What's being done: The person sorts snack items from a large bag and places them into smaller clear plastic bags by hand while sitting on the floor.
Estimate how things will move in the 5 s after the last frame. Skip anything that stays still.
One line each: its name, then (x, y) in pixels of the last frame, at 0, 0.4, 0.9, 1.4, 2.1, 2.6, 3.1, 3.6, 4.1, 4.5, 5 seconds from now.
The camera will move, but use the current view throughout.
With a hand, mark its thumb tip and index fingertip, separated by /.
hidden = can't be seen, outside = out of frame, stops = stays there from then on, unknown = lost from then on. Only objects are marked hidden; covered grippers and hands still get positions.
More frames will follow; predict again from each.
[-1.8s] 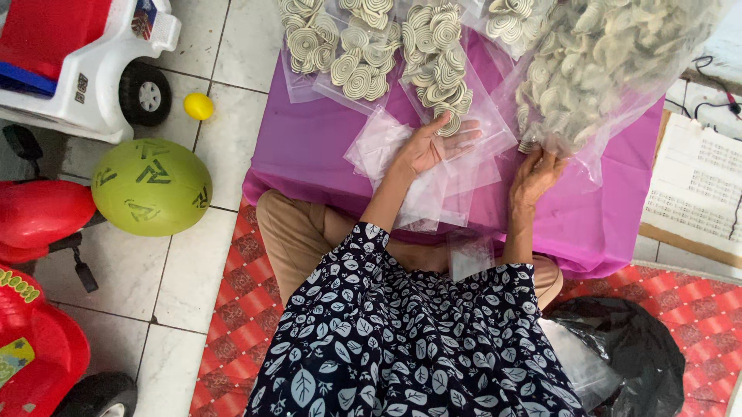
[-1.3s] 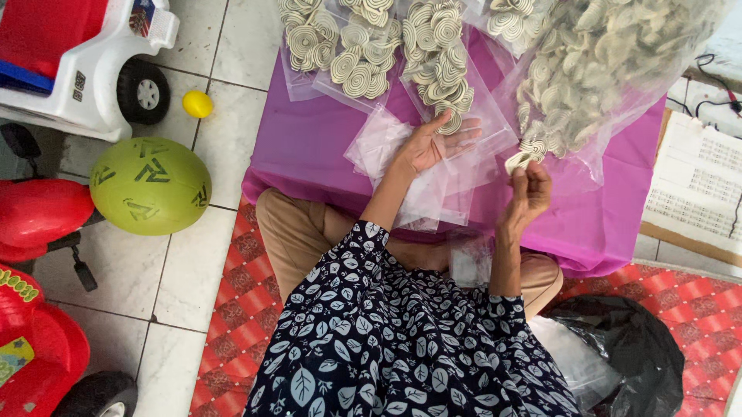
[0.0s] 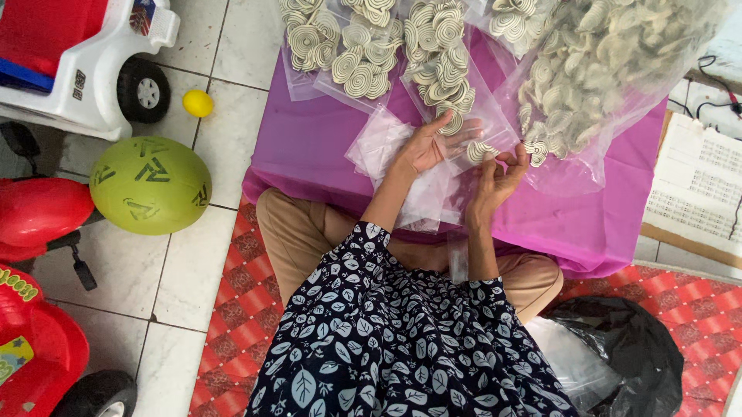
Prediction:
round spiral cracker: (480, 152) (477, 145) (462, 152) (473, 136) (472, 112) (475, 108) (473, 111) (470, 116) (472, 109) (473, 104) (466, 108)
right hand: (488, 155)/(519, 146) (488, 153)/(491, 160) (482, 171)/(498, 158) (460, 178)/(466, 148) (467, 178)/(474, 144) (467, 164)/(469, 149) (477, 172)/(472, 156) (462, 164)/(455, 148) (452, 146)/(461, 122) (452, 141)/(462, 114) (446, 149)/(458, 118)

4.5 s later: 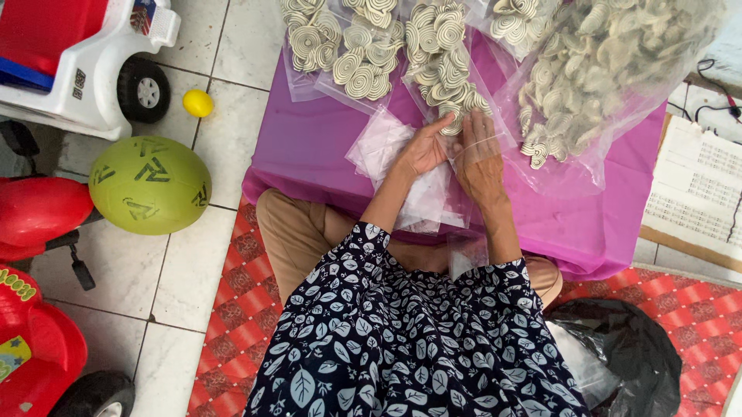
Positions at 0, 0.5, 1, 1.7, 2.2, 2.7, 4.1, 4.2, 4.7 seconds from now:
right hand: (453, 143)/(463, 116) (447, 151)/(460, 120) (457, 145)/(460, 121) (452, 149)/(451, 129) (468, 166)/(457, 143) (464, 164)/(454, 144) (520, 152)/(541, 144) (528, 154)/(541, 144) (541, 156)/(542, 145)

